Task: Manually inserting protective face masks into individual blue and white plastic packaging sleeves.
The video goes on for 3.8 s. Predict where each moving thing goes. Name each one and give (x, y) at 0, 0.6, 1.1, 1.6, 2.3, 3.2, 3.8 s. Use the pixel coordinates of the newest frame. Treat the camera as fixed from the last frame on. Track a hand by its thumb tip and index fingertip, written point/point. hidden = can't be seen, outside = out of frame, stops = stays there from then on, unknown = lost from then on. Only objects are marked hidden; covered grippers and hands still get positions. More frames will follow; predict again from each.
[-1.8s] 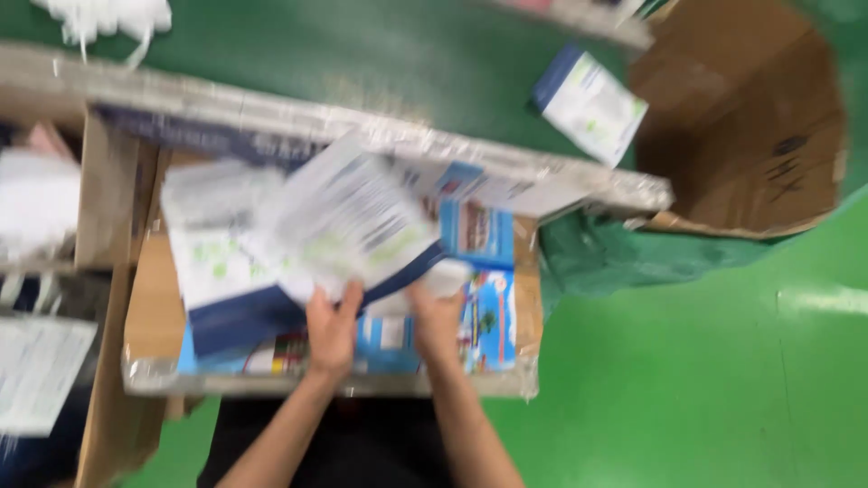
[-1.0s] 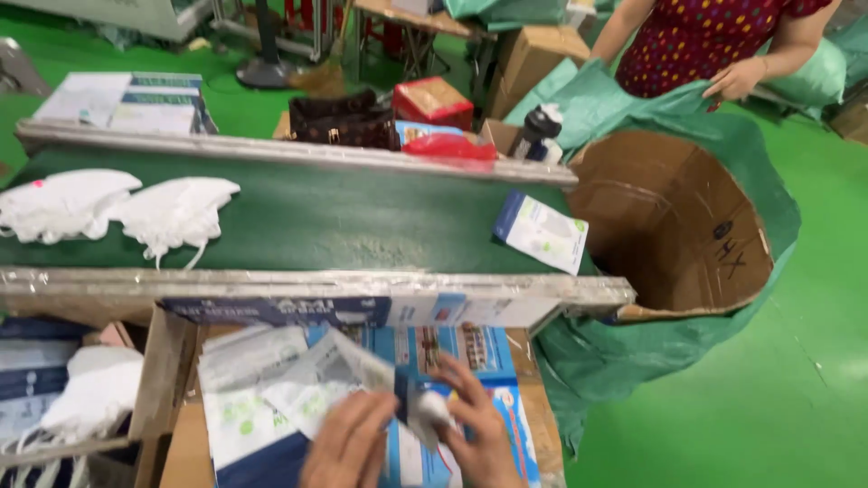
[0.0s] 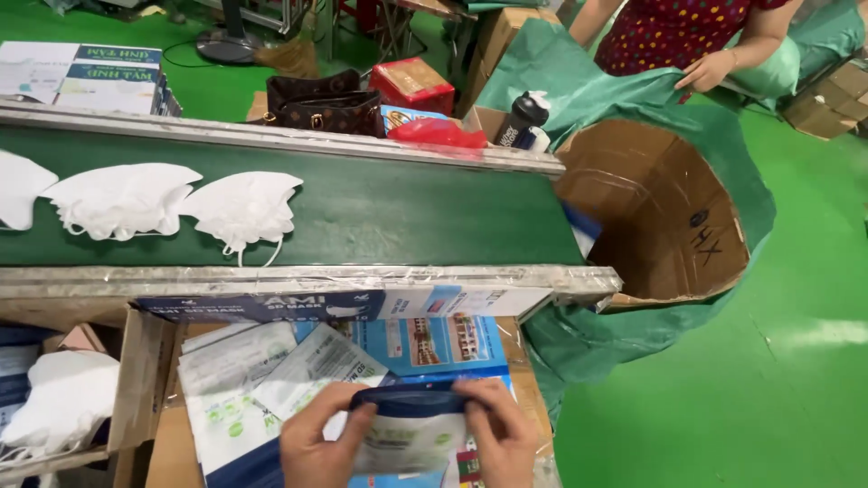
blue and white mask sleeve: (411, 427) (456, 378) (522, 236) stops
stack of white face masks: (244, 206) (244, 206) (346, 238) (447, 365) (466, 394) (471, 381) (452, 331)
white face mask: hidden hidden hidden (334, 245) (456, 434) (456, 434) (429, 431)
left hand: (368, 404)/(366, 395) (402, 360)/(376, 326) (326, 250)/(335, 233) (320, 243)/(296, 236) (383, 390)/(368, 330) (344, 387)/(315, 348) (402, 432)/(406, 413)
right hand: (469, 412)/(468, 386) (494, 359)/(510, 346) (457, 311)/(462, 274) (465, 375)/(466, 360) (465, 413)/(474, 379) (454, 408)/(453, 391) (477, 357)/(481, 338)

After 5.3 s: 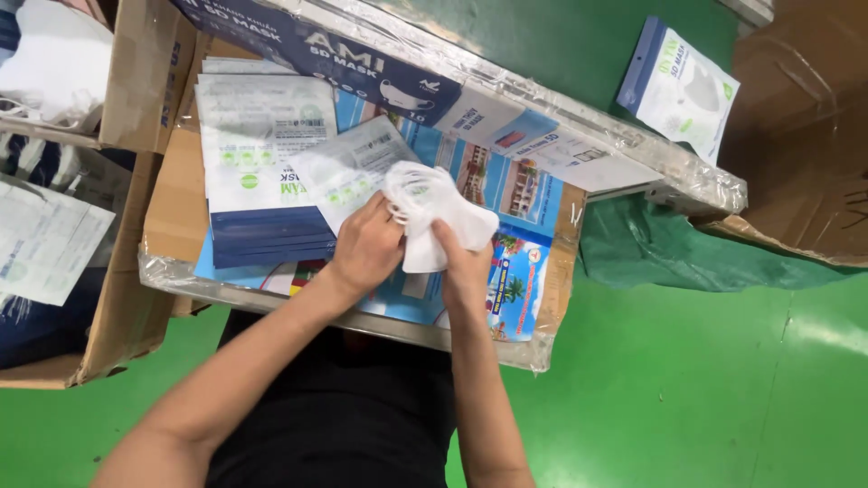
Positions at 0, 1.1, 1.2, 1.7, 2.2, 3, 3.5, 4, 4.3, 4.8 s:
blue and white mask sleeve: (350, 172) (412, 166) (412, 168) (473, 272) (467, 247) (687, 43) stops
blue and white mask sleeve: (264, 160) (264, 160) (264, 160) (264, 160) (264, 160) (264, 160) (264, 160) (264, 160) (264, 160) (269, 134)
stack of white face masks: (441, 220) (502, 208) (489, 208) hidden hidden hidden hidden hidden hidden hidden
stack of white face masks: outside outside outside outside outside (551, 110) (455, 228) (450, 214) (451, 234) (418, 220)
left hand: (408, 233)/(419, 217) (434, 246)/(435, 236) (447, 271)/(452, 260) (465, 261)/(468, 240) (450, 232)/(437, 229) (486, 85)/(524, 49) (435, 268)/(452, 175) (443, 230)/(453, 162) (331, 233)/(316, 198) (294, 207)/(296, 198)
right hand: (437, 225)/(447, 202) (466, 228)/(463, 220) (471, 229)/(475, 212) (477, 261)/(476, 242) (517, 234)/(552, 195) (572, 167)/(625, 116) (445, 246)/(499, 185) (465, 237)/(474, 204) (499, 238)/(500, 223) (457, 227)/(457, 208)

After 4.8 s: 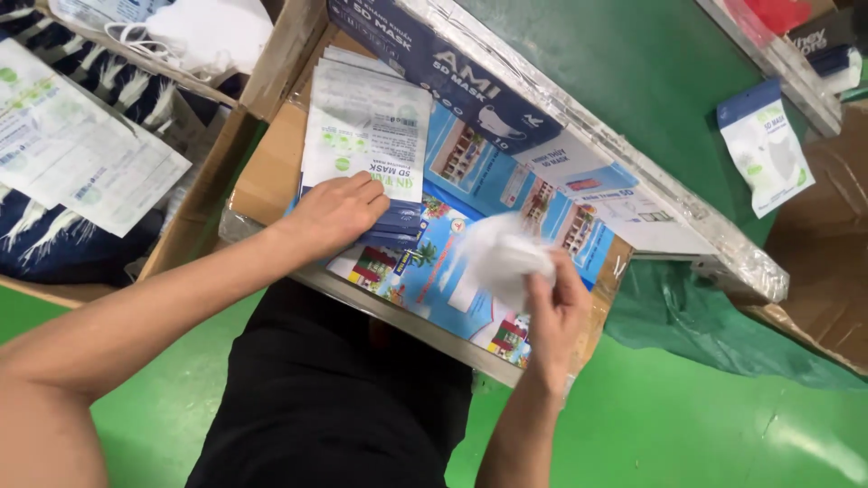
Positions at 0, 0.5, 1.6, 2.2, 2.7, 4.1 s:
blue and white mask sleeve: (366, 142) (406, 174) (469, 188) (496, 226) (495, 295) (786, 200)
stack of white face masks: (507, 258) (429, 265) (483, 273) hidden hidden hidden
stack of white face masks: outside outside outside outside outside (617, 115)
left hand: (370, 214)/(374, 205) (418, 228)/(421, 216) (471, 240)/(469, 221) (479, 272)/(481, 259) (501, 295)/(514, 241) (564, 114)/(605, 79)
right hand: (523, 267)/(527, 249) (455, 238)/(453, 219) (498, 276)/(501, 256) (495, 280)/(506, 260) (555, 297)/(566, 283) (647, 232)/(702, 197)

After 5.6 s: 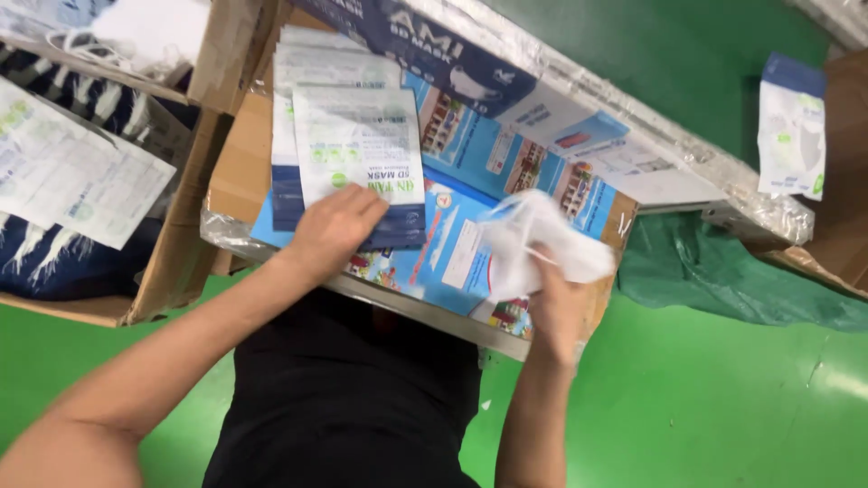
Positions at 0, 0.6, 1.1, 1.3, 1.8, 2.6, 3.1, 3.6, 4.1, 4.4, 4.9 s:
blue and white mask sleeve: (359, 156) (373, 142) (448, 144) (426, 153) (463, 155) (492, 251) (803, 111) (741, 111) stops
blue and white mask sleeve: hidden hidden (426, 198) (426, 198) (426, 198) (426, 198) (426, 198) (426, 198) (426, 198) (426, 198) (399, 176)
stack of white face masks: (540, 244) (447, 203) (514, 233) (491, 226) (536, 208) hidden hidden hidden hidden hidden hidden
stack of white face masks: hidden hidden hidden hidden hidden hidden outside (580, 213) (515, 268) (520, 262) (542, 261)
left hand: (365, 225)/(383, 203) (414, 216)/(418, 197) (439, 224)/(422, 204) (429, 213)/(425, 188) (480, 304)/(490, 279) (474, 225)/(460, 228) outside (535, 239)/(570, 158) (484, 281)/(527, 212) (505, 277)/(535, 198) (420, 253)/(427, 236)
right hand: (540, 252)/(545, 234) (443, 207)/(453, 191) (486, 219)/(510, 200) (475, 216)/(487, 198) (510, 218)/(526, 194) (564, 238)/(608, 198) (769, 162)/outside (575, 226)/(614, 201) (490, 278)/(568, 231) (487, 286)/(554, 233) (529, 272)/(544, 259)

